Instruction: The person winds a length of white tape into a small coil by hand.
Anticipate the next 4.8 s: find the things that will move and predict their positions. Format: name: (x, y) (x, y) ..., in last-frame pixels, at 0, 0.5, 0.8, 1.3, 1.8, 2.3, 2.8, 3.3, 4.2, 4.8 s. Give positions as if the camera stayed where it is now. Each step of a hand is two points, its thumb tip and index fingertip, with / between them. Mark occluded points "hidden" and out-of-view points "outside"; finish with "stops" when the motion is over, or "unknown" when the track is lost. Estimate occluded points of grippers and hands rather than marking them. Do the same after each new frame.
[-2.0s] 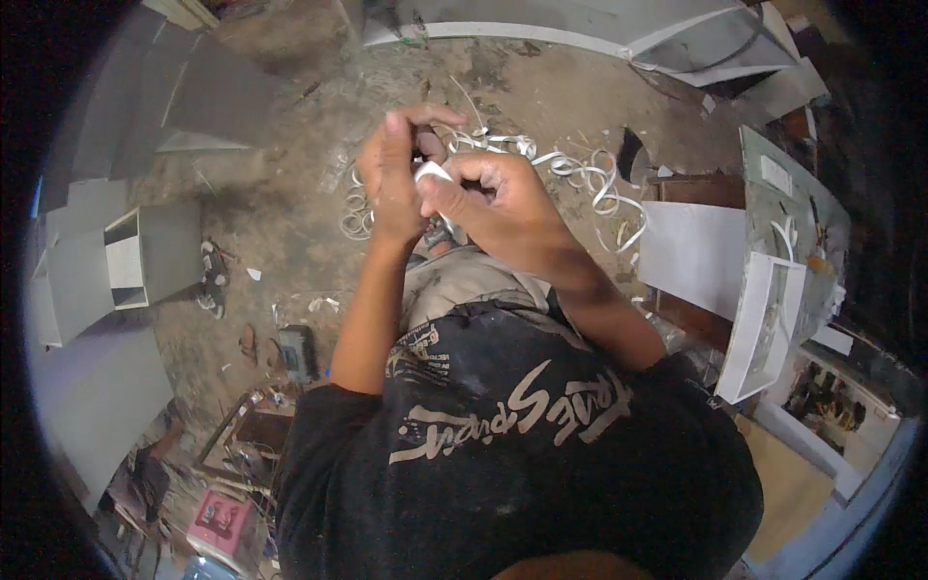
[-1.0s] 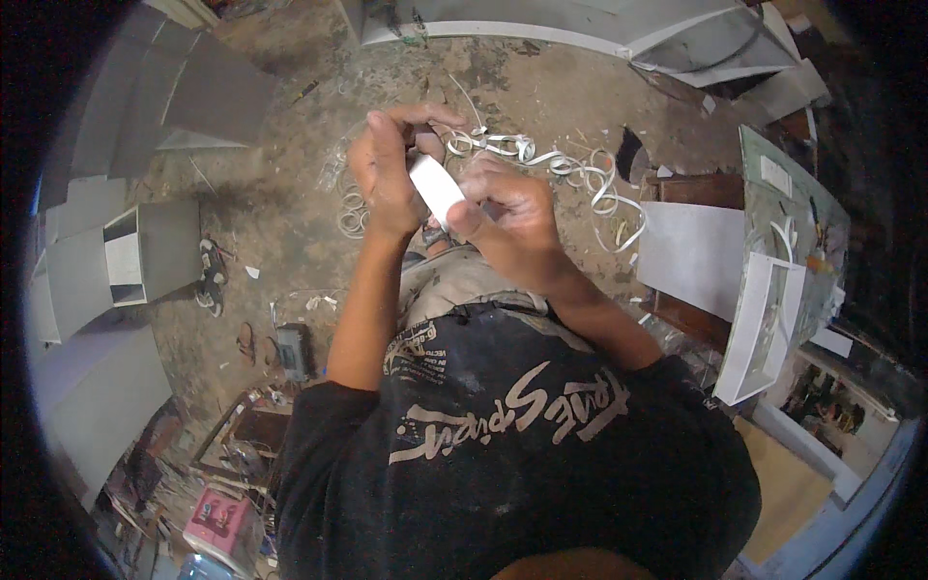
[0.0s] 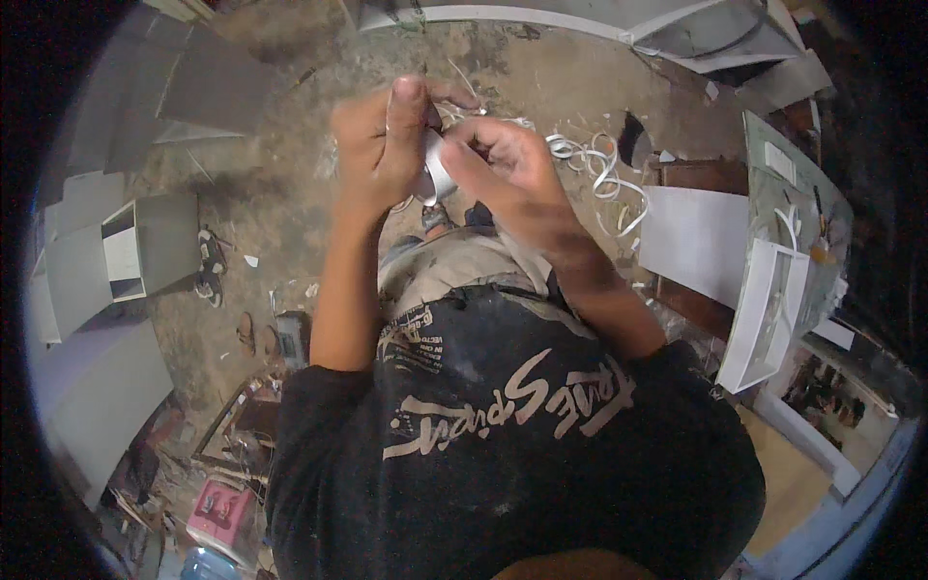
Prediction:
coil of white tape: (436, 167) (424, 141) (420, 126) (428, 112) (432, 106) (418, 115) (402, 147) (411, 177) (420, 151) (419, 152)
left hand: (398, 77)/(458, 100) (358, 54)/(425, 76) (352, 47)/(422, 63) (327, 38)/(398, 50) (336, 37)/(402, 47) (358, 81)/(382, 82) (320, 116)/(381, 115) (364, 141)/(399, 147) (363, 112)/(401, 120) (356, 105)/(396, 114)
right hand: (436, 169)/(438, 170) (419, 122)/(419, 138) (431, 143)/(427, 139) (444, 139)/(444, 123) (458, 124)/(458, 105) (438, 130)/(436, 110) (426, 169)/(434, 143) (414, 193)/(415, 167) (414, 169)/(428, 128) (410, 165)/(416, 140)

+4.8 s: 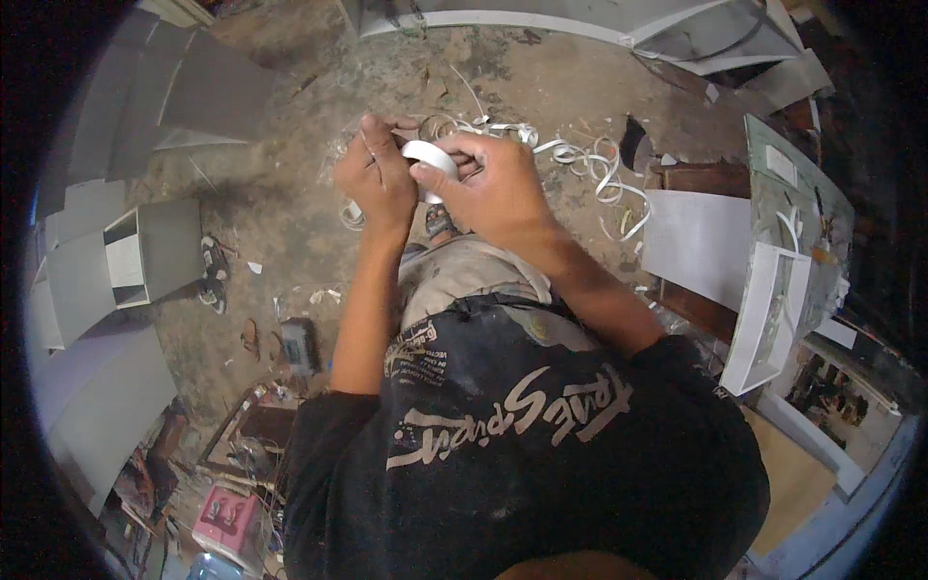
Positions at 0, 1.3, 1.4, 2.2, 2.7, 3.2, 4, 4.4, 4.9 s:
coil of white tape: (429, 164) (445, 144) (436, 159) (345, 178) (347, 170) (380, 152) (278, 228) (313, 199) (364, 181)
left hand: (367, 117)/(406, 125) (393, 114)/(426, 125) (372, 137)/(415, 145) (300, 172)/(325, 168) (315, 160)/(329, 160) (347, 133)/(354, 136) (241, 251)/(260, 230) (275, 204)/(292, 193) (307, 166)/(341, 159)
right hand: (421, 177)/(426, 152) (460, 156)/(470, 134) (452, 184)/(465, 159) (359, 183)/(355, 171) (351, 181)/(349, 173) (379, 164)/(375, 144) (288, 224)/(293, 212) (324, 201)/(320, 186) (377, 193)/(368, 170)

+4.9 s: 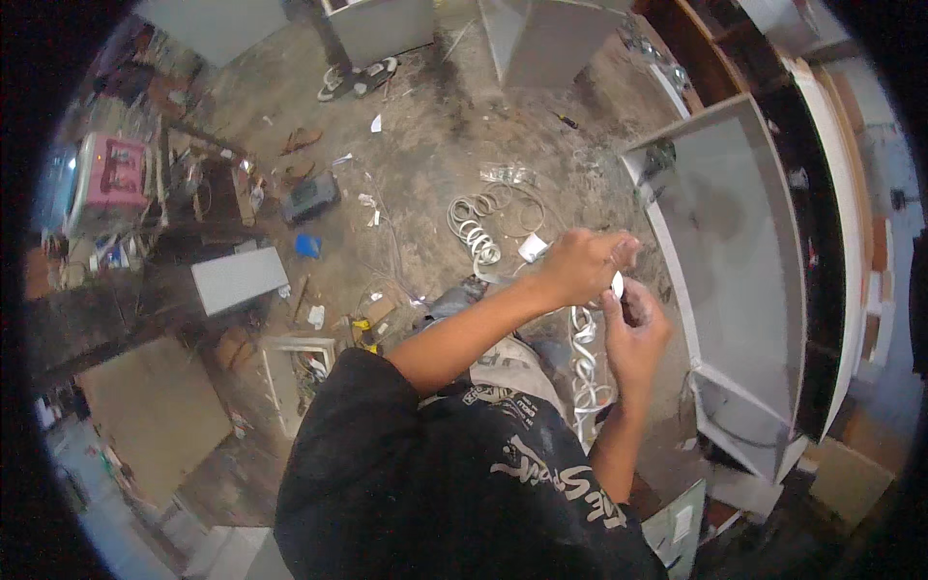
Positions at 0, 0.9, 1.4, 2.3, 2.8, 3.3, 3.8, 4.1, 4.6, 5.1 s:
coil of white tape: (616, 286) (643, 284) (630, 280) (638, 289) (632, 284) (644, 278) (631, 273) (629, 276) (643, 298) (642, 295)
left hand: (636, 246)/(625, 258) (644, 200)/(664, 253) (645, 207)/(638, 234) (646, 228)/(635, 246) (638, 211)/(627, 241) (670, 214)/(652, 240) (661, 196)/(646, 238) (655, 197)/(644, 246) (674, 227)/(657, 262) (689, 223)/(654, 247)
right hand: (606, 296)/(616, 280) (641, 296)/(645, 286) (616, 302)/(629, 287) (627, 306)/(650, 288) (640, 306)/(644, 291) (655, 308)/(641, 297) (619, 307)/(615, 295) (619, 311)/(616, 298) (673, 309)/(628, 308) (618, 323)/(643, 306)

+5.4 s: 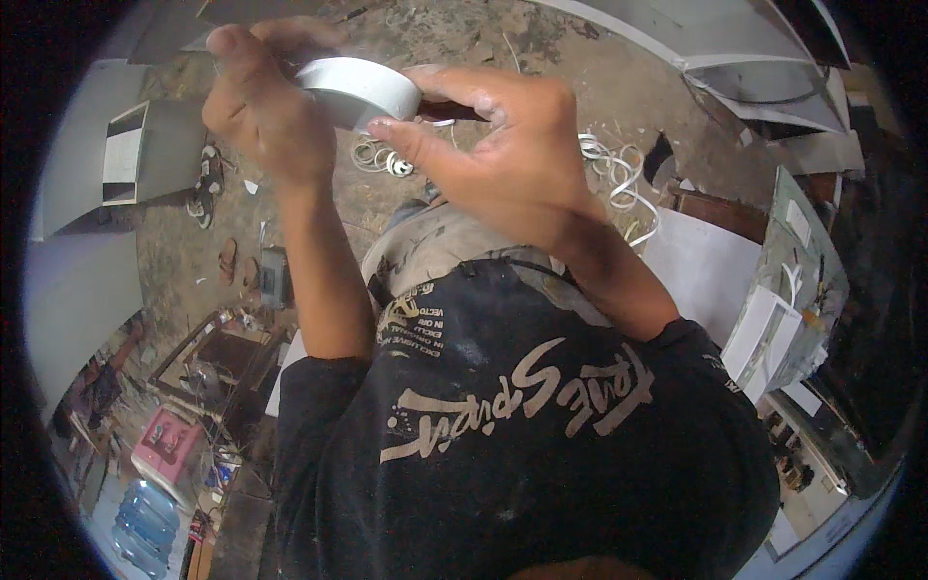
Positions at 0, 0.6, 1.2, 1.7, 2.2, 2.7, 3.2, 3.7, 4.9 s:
coil of white tape: (358, 93) (332, 69) (353, 94) (351, 79) (343, 81) (350, 93) (357, 100) (353, 98) (373, 89)
left hand: (213, 45)/(327, 34) (217, 61)/(318, 25) (302, 69)/(331, 59) (256, 32)/(335, 39) (281, 37)/(314, 21) (302, 55)/(317, 24) (353, 45)/(357, 1) (265, 173)/(314, 2) (289, 57)/(334, 62)
right hand: (390, 140)/(407, 79) (375, 138)/(392, 61) (411, 62)/(393, 149) (376, 90)/(385, 152) (382, 78)/(387, 152) (381, 78)/(405, 155) (374, 99)/(382, 139) (375, 104)/(407, 149) (384, 124)/(406, 91)

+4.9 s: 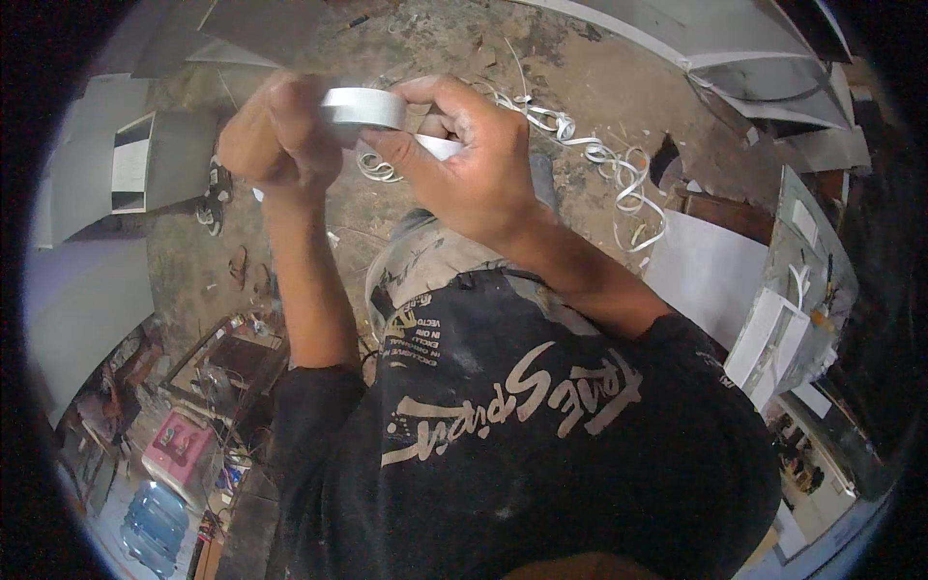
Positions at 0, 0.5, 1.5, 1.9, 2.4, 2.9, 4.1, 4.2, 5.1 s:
coil of white tape: (362, 112) (356, 105) (304, 122) (312, 126) (282, 122) (336, 127) (378, 123) (390, 120) (407, 160)
left hand: (276, 91)/(326, 85) (231, 97)/(303, 77) (161, 175)/(252, 93) (183, 156)/(270, 71) (150, 175)/(247, 88) (267, 104)/(292, 72) (265, 123)/(366, 85) (256, 130)/(358, 82) (281, 130)/(380, 118)
right hand: (376, 145)/(396, 110) (382, 142)/(406, 102) (380, 177)/(389, 128) (385, 182)/(400, 141) (406, 179)/(415, 148) (378, 159)/(382, 119) (420, 130)/(431, 130) (425, 138)/(427, 131) (431, 183)/(430, 188)

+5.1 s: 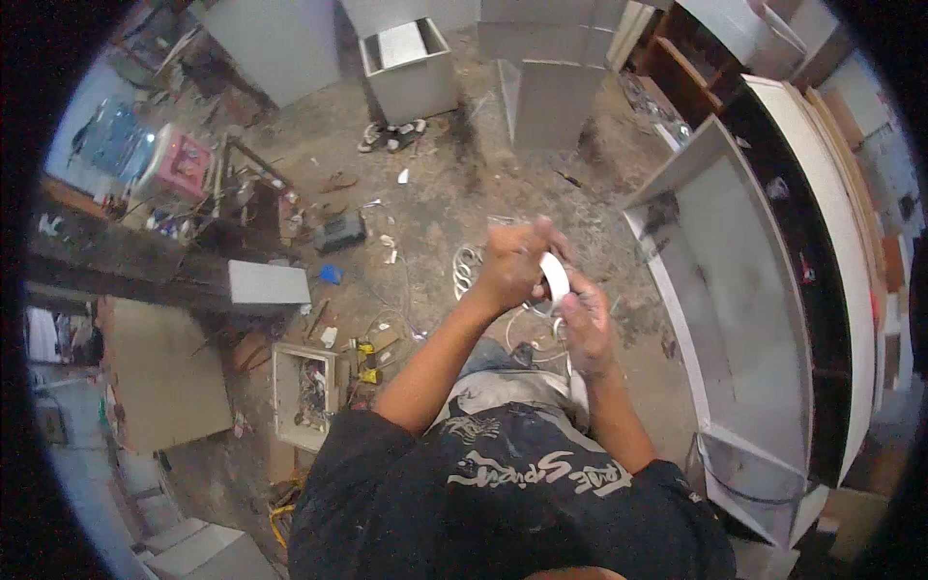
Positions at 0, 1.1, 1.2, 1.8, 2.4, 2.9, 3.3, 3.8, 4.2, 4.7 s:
coil of white tape: (551, 283) (536, 270) (537, 271) (550, 261) (555, 264) (549, 272) (541, 263) (563, 252) (553, 258) (562, 258)
left hand: (547, 220)/(560, 260) (505, 196)/(538, 231) (505, 194)/(538, 230) (520, 203)/(542, 226) (518, 214)/(550, 226) (533, 234)/(528, 245) (522, 227)/(525, 245) (527, 230)/(529, 247) (527, 235)/(546, 238) (551, 243)/(547, 237)
right hand: (551, 297)/(541, 300) (548, 295)/(533, 296) (548, 297)/(532, 297) (552, 286)/(562, 265) (562, 270)/(574, 251) (548, 279)/(562, 256) (551, 278)/(562, 262) (577, 266)/(583, 256) (554, 290)/(561, 267) (571, 266)/(581, 252)

